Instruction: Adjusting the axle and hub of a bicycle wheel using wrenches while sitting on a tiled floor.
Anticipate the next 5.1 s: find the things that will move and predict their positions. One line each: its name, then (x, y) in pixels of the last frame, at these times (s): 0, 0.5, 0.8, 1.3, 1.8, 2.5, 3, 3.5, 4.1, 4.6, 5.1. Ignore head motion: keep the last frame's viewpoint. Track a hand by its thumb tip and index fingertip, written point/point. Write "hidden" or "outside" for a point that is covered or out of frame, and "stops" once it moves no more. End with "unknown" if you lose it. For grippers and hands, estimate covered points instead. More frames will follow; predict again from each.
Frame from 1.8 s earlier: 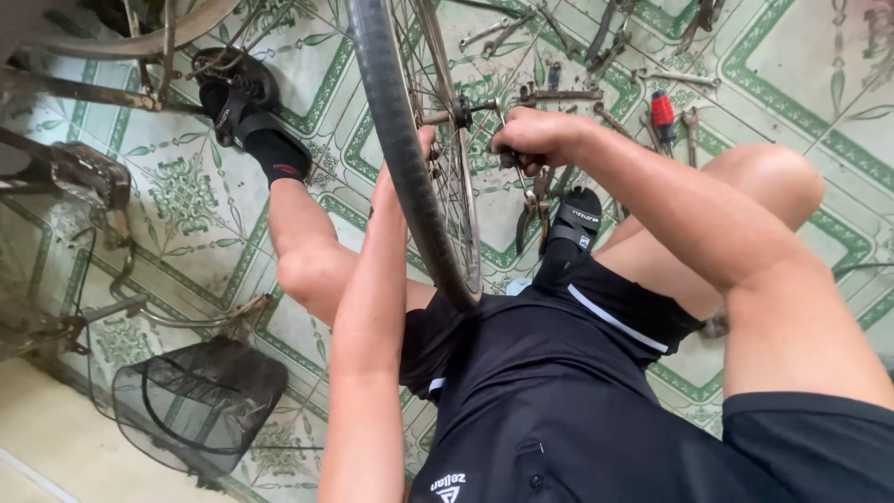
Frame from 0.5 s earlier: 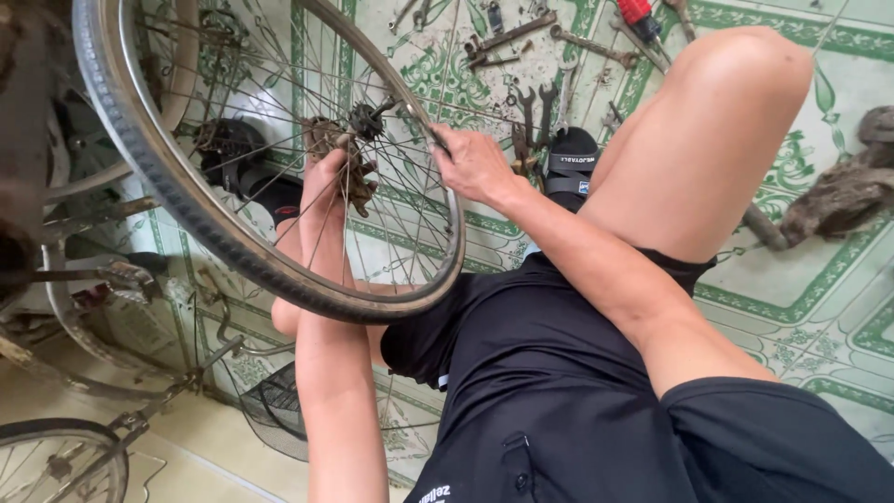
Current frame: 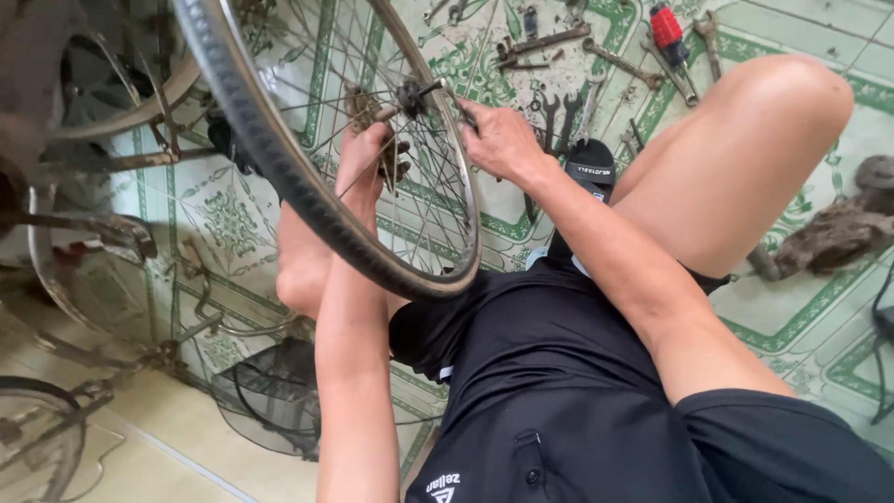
bicycle wheel: (380, 112) (399, 75) (405, 82) (404, 81) (383, 93) (371, 103) (375, 104) (372, 98) (400, 79) (387, 84) (383, 89)
metal wrench with dark grip: (468, 117) (479, 62) (481, 32) outside outside (469, 79) (458, 71) (467, 94) (463, 61) (454, 118) (520, 92)
rusty locking pliers: (377, 133) (375, 111) (373, 98) (373, 100) (371, 111) (368, 126) (372, 126) (368, 122) (380, 110) (388, 101) (380, 114)
left hand: (383, 124)/(384, 115) (397, 90)/(383, 84) (397, 84)/(366, 76) (396, 86)/(362, 75) (383, 99)/(392, 105) (376, 117)/(378, 101) (379, 116)/(376, 108) (376, 112)/(370, 94) (383, 71)/(398, 73) (405, 85)/(411, 90) (389, 87)/(385, 91)
right hand: (461, 125)/(456, 98) (469, 59)/(485, 66) (454, 46)/(463, 50) (455, 29)/(457, 27) (464, 33)/(474, 15) (457, 94)/(459, 77) (447, 85)/(461, 84) (450, 91)/(474, 96) (451, 57)/(448, 27) (425, 97)/(436, 108) (505, 109)/(509, 86)

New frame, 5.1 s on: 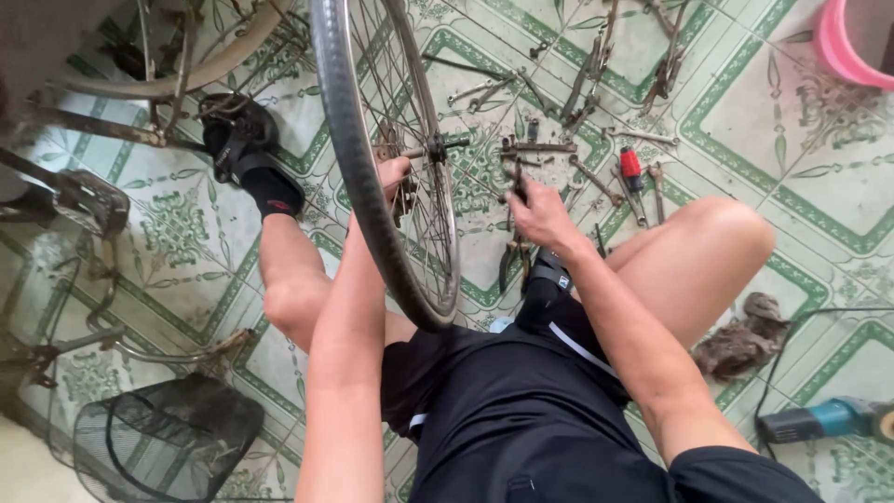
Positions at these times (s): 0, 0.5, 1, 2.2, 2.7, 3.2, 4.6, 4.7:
bicycle wheel: (405, 151) (409, 153) (412, 154) (454, 128) (454, 130) (425, 138) (454, 125) (455, 125)
metal wrench with dark grip: (520, 187) (492, 174) (483, 179) (493, 170) (524, 160) (522, 157) (495, 148) (494, 151)
rusty locking pliers: (395, 170) (400, 171) (406, 176) (415, 140) (411, 139) (401, 152) (411, 133) (411, 132)
left hand: (412, 151)/(405, 153) (415, 161)/(409, 151) (411, 160)/(401, 165) (423, 145)/(405, 121) (421, 150)/(406, 120) (431, 136)/(402, 120) (421, 138)/(392, 114) (422, 141)/(396, 115)
right hand: (506, 196)/(509, 180) (483, 177)/(485, 156) (474, 176)/(478, 178) (469, 144)/(459, 155) (513, 174)/(510, 155) (511, 167)/(512, 150) (481, 157)/(486, 145) (478, 154)/(481, 135)

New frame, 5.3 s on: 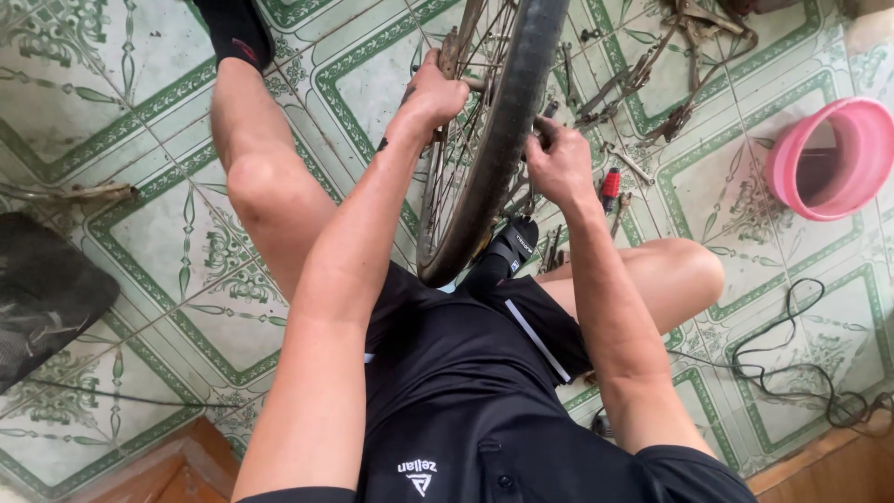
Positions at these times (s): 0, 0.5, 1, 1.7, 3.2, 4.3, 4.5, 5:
bicycle wheel: (492, 88) (475, 99) (437, 103) (451, 92) (449, 95) (434, 90) (428, 89) (452, 85)
metal wrench with dark grip: (542, 137) (544, 121) (548, 98) (510, 168) (509, 132) (502, 158) (510, 152) (513, 148)
rusty locking pliers: (446, 77) (437, 86) (419, 113) (432, 107) (435, 109) (414, 105) (409, 105) (435, 99)
left hand: (455, 89)/(441, 51) (455, 94)/(427, 55) (433, 102)/(417, 94) (450, 106)/(449, 91) (449, 112)/(447, 101) (431, 101)/(414, 73) (419, 102)/(405, 85) (454, 97)/(453, 79)
right hand: (530, 134)/(535, 118) (535, 132)/(534, 137) (538, 126)/(556, 133) (507, 169)/(506, 170) (500, 133)/(499, 144) (505, 124)/(498, 141) (513, 117)/(505, 134) (518, 115)/(507, 128)

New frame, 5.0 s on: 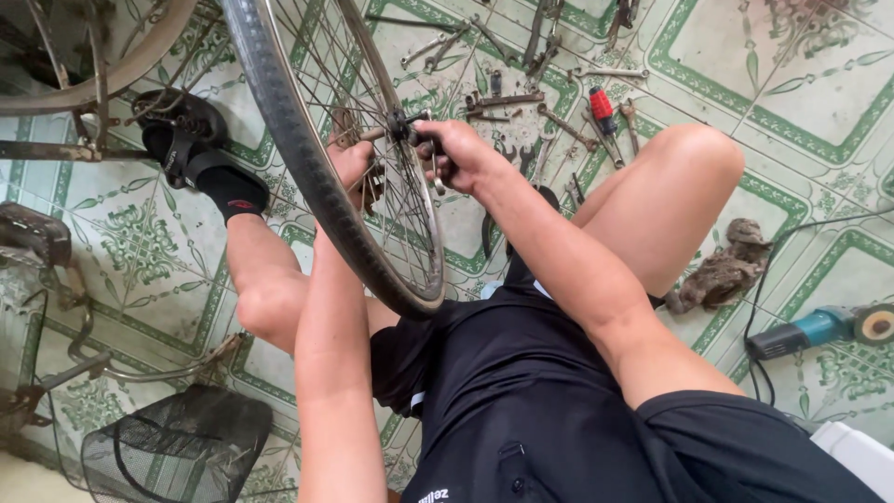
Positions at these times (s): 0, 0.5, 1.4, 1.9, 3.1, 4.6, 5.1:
bicycle wheel: (363, 136) (360, 134) (363, 142) (365, 135) (345, 136) (338, 145) (341, 143)
metal wrench with dark grip: (434, 156) (465, 173) (451, 151) (436, 139) (429, 110) (429, 112) (423, 122)
rusty locking pliers: (358, 156) (350, 153) (356, 166) (363, 159) (339, 160) (333, 168) (337, 168)
left hand: (368, 146)/(364, 129) (357, 149)/(345, 134) (364, 155)/(352, 135) (376, 132)/(371, 140) (347, 149)/(340, 133) (345, 158)/(339, 150) (345, 156)/(338, 148)
right hand: (418, 127)/(417, 145) (459, 173)/(459, 173) (442, 156)/(443, 140) (430, 148)/(440, 138) (410, 115)/(413, 122) (422, 118)/(415, 107) (413, 135)/(410, 131)

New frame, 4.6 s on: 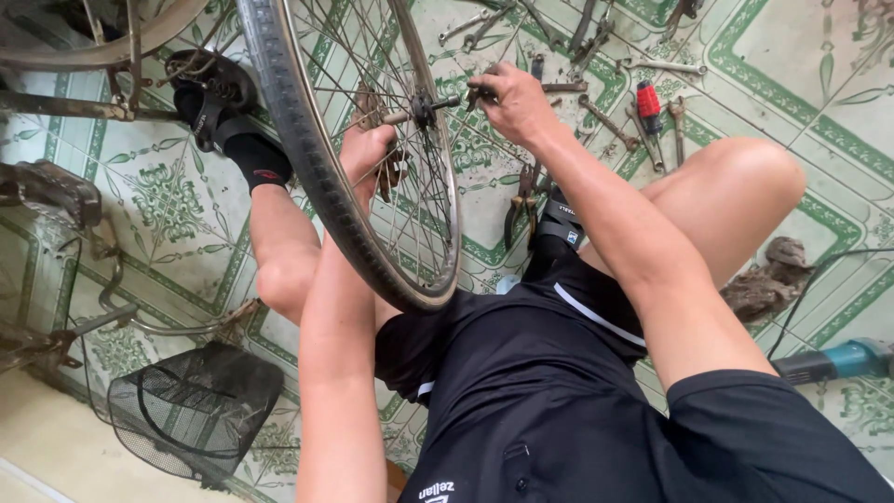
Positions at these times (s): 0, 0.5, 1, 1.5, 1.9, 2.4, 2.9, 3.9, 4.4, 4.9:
bicycle wheel: (387, 119) (390, 117) (385, 112) (399, 98) (425, 82) (411, 101) (404, 94) (403, 99) stops
metal wrench with dark grip: (483, 92) (476, 102) (464, 147) (474, 98) (504, 126) (481, 132) (466, 138) (460, 146) (462, 148) (464, 140)
rusty locking pliers: (380, 142) (383, 142) (378, 134) (390, 121) (402, 110) (397, 117) (392, 124) (393, 129) stops
left hand: (393, 133)/(388, 124) (393, 131)/(387, 122) (391, 126)/(391, 122) (389, 106)/(393, 99) (430, 96)/(402, 87) (403, 106)/(404, 112) (409, 118)/(402, 101) (408, 123)/(404, 108) stops
right hand: (476, 98)/(470, 86) (464, 115)/(461, 111) (443, 133)/(455, 147) (472, 90)/(470, 83) (477, 100)/(480, 110) (463, 106)/(465, 122) (455, 109)/(455, 125) (451, 119)/(448, 135) (451, 119)/(446, 135) (454, 111)/(450, 127)

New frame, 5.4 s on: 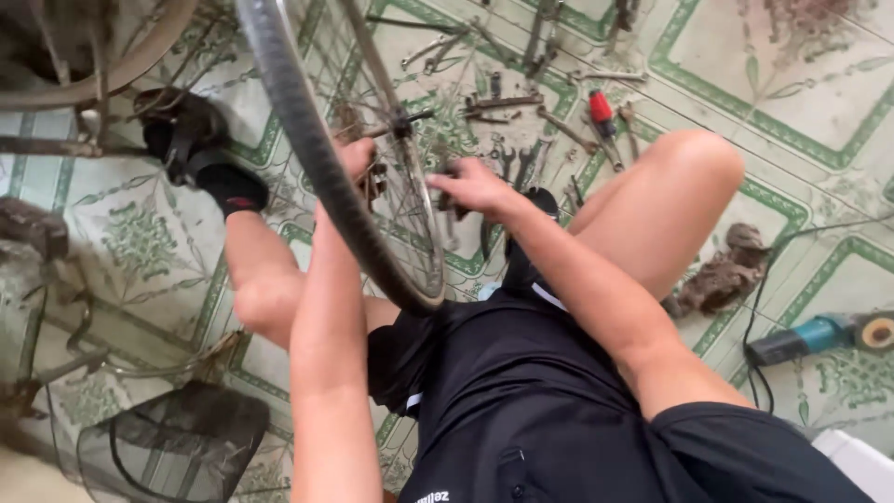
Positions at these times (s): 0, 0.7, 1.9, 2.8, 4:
bicycle wheel: (366, 134) (355, 142) (352, 145) (390, 148) (369, 146)
metal wrench with dark grip: (451, 193) (439, 115) (427, 161) (453, 173) (456, 155)
rusty locking pliers: (362, 156) (349, 164) (345, 165) (359, 160) hidden
left hand: (316, 165)/(310, 156) (342, 162)/(336, 150) (359, 174)/(357, 161) (382, 138)/(346, 133) (367, 139)/(361, 132)
right hand: (426, 179)/(431, 188) (440, 120)/(441, 112) (422, 167)/(428, 175) (438, 166)/(445, 172) (448, 168)/(458, 148)

